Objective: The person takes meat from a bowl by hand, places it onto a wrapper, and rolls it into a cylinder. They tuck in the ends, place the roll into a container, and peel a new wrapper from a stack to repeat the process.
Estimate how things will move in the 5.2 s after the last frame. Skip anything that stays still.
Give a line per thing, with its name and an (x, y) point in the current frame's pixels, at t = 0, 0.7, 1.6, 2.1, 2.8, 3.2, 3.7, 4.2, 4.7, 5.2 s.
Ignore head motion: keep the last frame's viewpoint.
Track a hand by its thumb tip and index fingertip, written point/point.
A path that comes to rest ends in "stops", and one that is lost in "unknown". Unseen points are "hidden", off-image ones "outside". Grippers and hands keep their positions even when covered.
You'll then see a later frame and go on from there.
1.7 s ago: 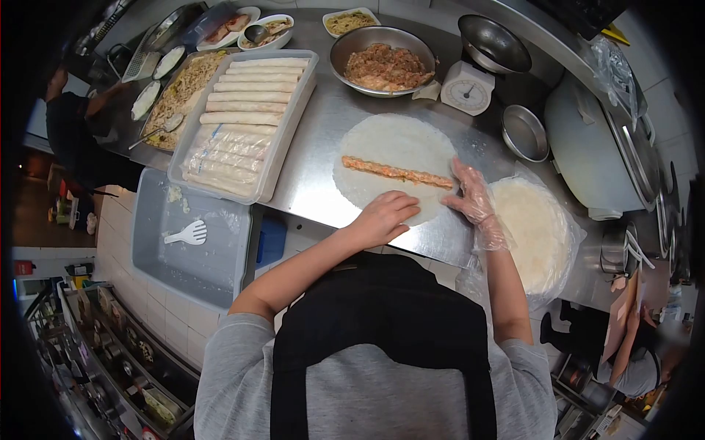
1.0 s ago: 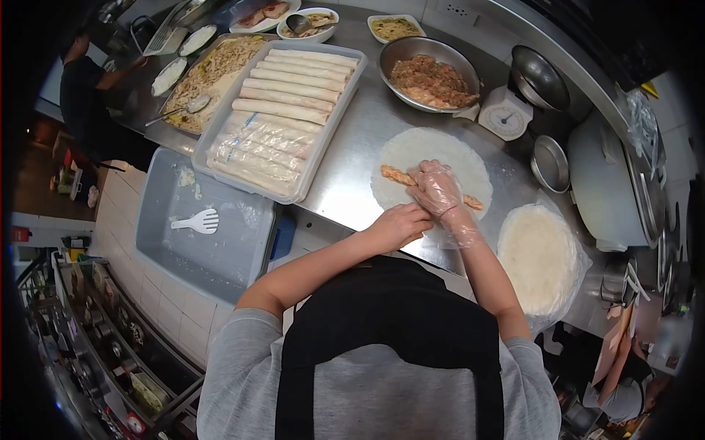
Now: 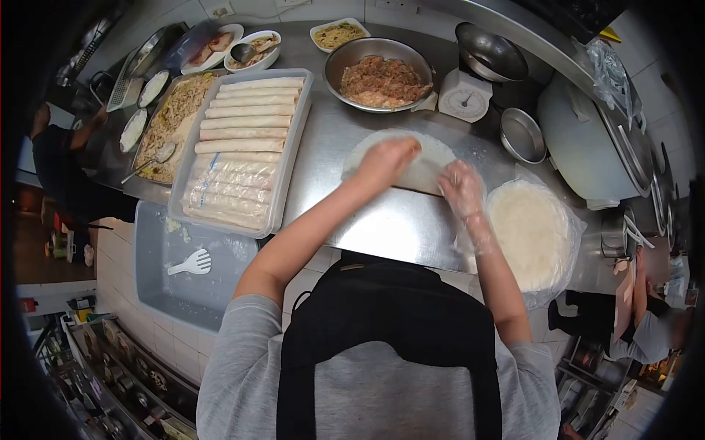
spring roll wrapper with meat filling: (405, 173) (404, 175) (406, 178) (408, 180) (409, 181) (408, 185) (402, 182) (401, 182) (393, 186) (393, 188)
left hand: (411, 158)/(414, 151) (377, 187)/(381, 168) (451, 203)/(449, 189) (418, 200)/(415, 183) (399, 166)/(398, 161) (403, 176)/(404, 173) (404, 199)/(402, 183) (419, 206)/(416, 189) (384, 201)/(380, 182) (382, 205)/(379, 190)
right hand: (435, 184)/(442, 172) (428, 189)/(430, 179) (416, 144)/(427, 152) (411, 144)/(419, 150) (403, 130)/(408, 137) (397, 142)/(402, 147) (393, 149)/(406, 155) (393, 150)/(404, 158) (377, 150)/(388, 159) (378, 148)/(387, 160)

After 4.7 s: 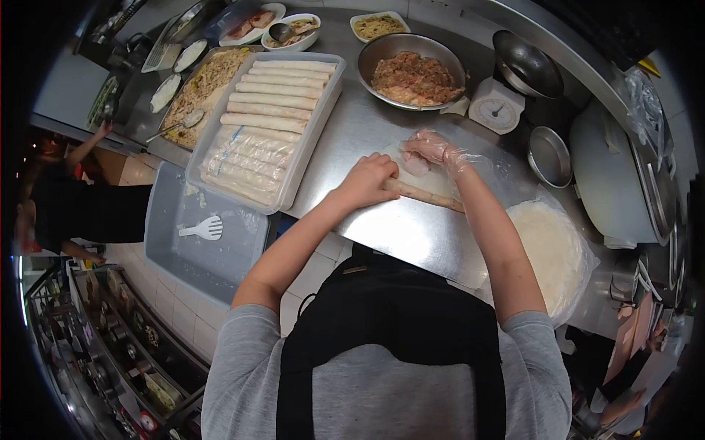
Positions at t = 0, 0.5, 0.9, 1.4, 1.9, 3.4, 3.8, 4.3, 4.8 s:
spring roll wrapper with meat filling: (410, 185) (409, 187) (414, 188) (424, 189) (425, 189) (417, 198) (424, 193) (423, 189) (426, 177)
left hand: (398, 198)/(397, 179) (395, 202)/(395, 186) (409, 205)/(407, 190) (425, 210)/(422, 195) (455, 216)/(451, 201) (378, 202)/(378, 191) (394, 208)/(410, 189) (400, 199)/(411, 174) (406, 180)/(421, 170)
right hand: (400, 146)/(409, 157) (400, 145)/(408, 158) (400, 144)/(408, 157) (422, 149)/(426, 160) (432, 152)/(432, 162) (459, 215)/(465, 210) (457, 210)/(455, 199) (453, 203)/(450, 195) (448, 188)/(446, 181)

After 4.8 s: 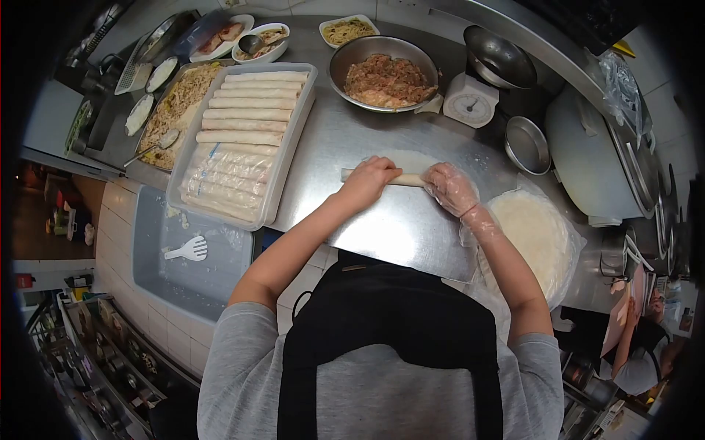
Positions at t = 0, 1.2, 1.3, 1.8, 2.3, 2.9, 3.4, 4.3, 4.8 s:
spring roll wrapper with meat filling: (407, 178) (406, 194) (405, 194) (404, 195) (401, 194) stops
left hand: (387, 183)/(400, 171) (411, 224)/(415, 190) (408, 226)/(408, 189) (406, 228)/(403, 192) (406, 229)/(404, 192) unknown
right hand: (429, 187)/(426, 180) (523, 145)/(531, 137) (523, 148)/(533, 139) (429, 183)/(445, 172) (422, 181)/(438, 169) (513, 143)/(523, 141) (409, 183)/(423, 169) (520, 148)/(527, 141) (381, 182)/(396, 169)

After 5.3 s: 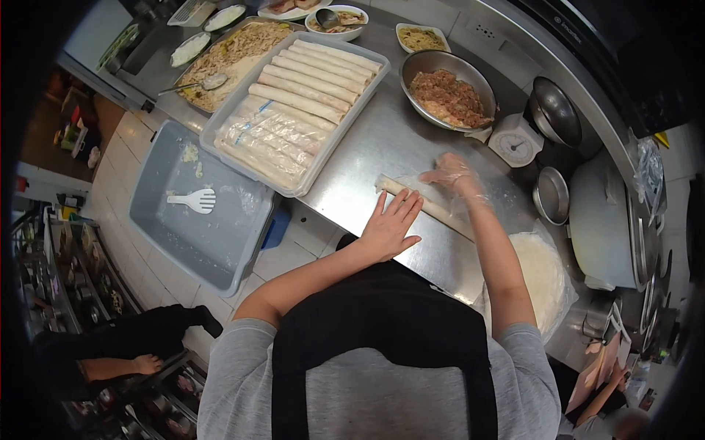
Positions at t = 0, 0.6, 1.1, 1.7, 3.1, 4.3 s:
spring roll wrapper with meat filling: (428, 207) (438, 201) (443, 193) (427, 213) (532, 216) (536, 210)
left hand: (418, 239)/(420, 199) (423, 204)/(441, 199) (433, 196)/(442, 191) (420, 216)/(430, 205) (542, 228)/(538, 226) (550, 234)/(535, 219)
right hand: (418, 180)/(437, 174) (451, 213)/(455, 207) (453, 201)/(454, 197) (440, 219)/(442, 215) (544, 221)/(549, 203) (540, 248)/(551, 219)

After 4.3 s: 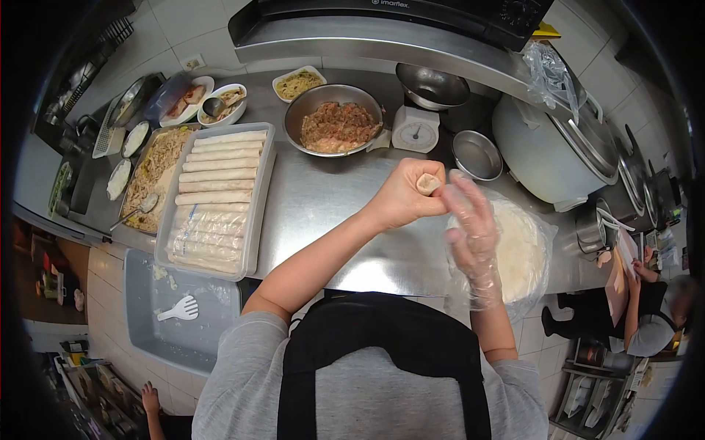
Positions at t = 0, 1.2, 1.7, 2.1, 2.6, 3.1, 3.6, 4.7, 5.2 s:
spring roll wrapper with meat filling: (427, 190) (387, 170) (384, 231) (403, 211) (406, 199) (403, 207) (403, 210) (411, 192) (410, 190)
left hand: (454, 203)/(431, 199) (330, 110)/(368, 104) (414, 229)/(413, 223) (434, 220)/(432, 208) (437, 200)/(428, 201) (434, 205)/(438, 200) (439, 204)/(441, 170) (437, 199)/(435, 194) (438, 202)/(432, 198)
right hand: (445, 223)/(446, 190) (420, 221)/(405, 184) (412, 208)/(396, 190) (414, 219)/(417, 201) (412, 224)/(411, 198) (426, 215)/(423, 186) (428, 191)/(429, 162) (404, 202)/(412, 178) (407, 209)/(409, 184)

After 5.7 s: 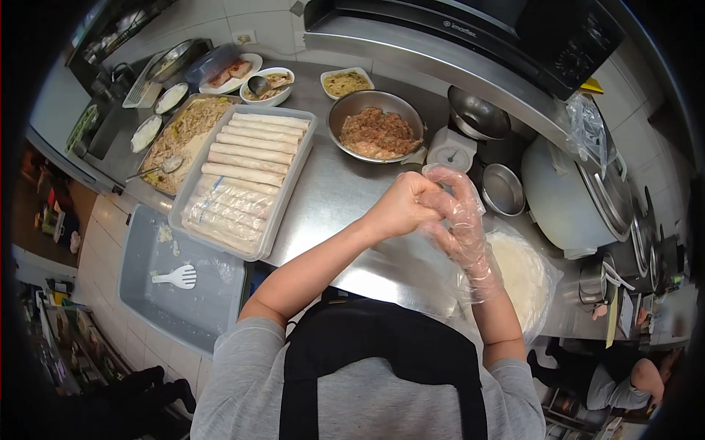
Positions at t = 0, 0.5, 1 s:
spring roll wrapper with meat filling: (432, 200) (355, 195) (228, 174)
left hand: (443, 213)/(436, 215) (278, 167)/(291, 144) (203, 183)/(207, 167)
right hand: (418, 225)/(418, 195) (356, 223)/(347, 198) (250, 185)/(245, 166)

